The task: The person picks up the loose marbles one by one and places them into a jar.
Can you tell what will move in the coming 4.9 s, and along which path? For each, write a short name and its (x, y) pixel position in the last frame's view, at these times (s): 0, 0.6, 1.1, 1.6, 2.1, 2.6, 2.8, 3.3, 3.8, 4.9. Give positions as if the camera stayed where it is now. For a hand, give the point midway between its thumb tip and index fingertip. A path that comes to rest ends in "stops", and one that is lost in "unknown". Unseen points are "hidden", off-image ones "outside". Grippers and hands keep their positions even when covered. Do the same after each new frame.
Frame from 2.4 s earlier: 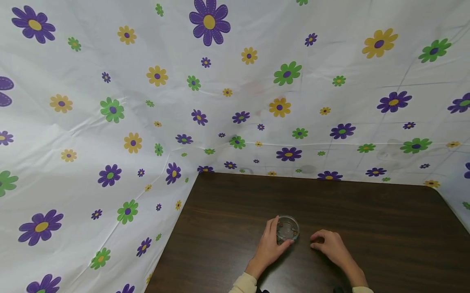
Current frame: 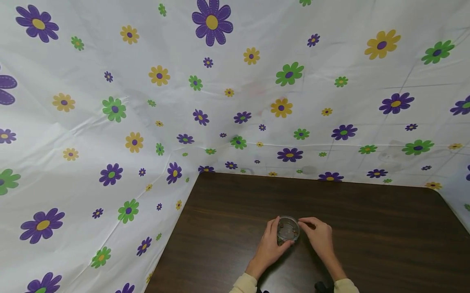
right hand: (303, 223) (299, 222) (296, 223) (295, 224) (295, 224) (295, 223) (294, 223) (294, 224) (300, 222) (314, 227)

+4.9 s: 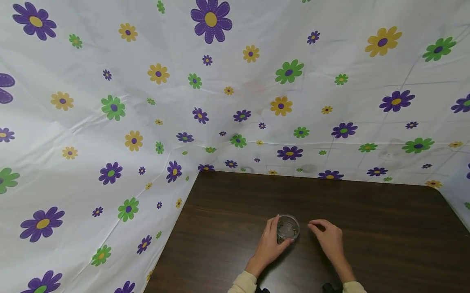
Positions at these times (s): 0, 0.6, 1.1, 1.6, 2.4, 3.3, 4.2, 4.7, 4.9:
small dark marble: hidden (316, 242) (316, 242) (316, 243) (309, 230) (294, 223) stops
right hand: (313, 225) (318, 236) (319, 245) (319, 245) (315, 231) (299, 224) stops

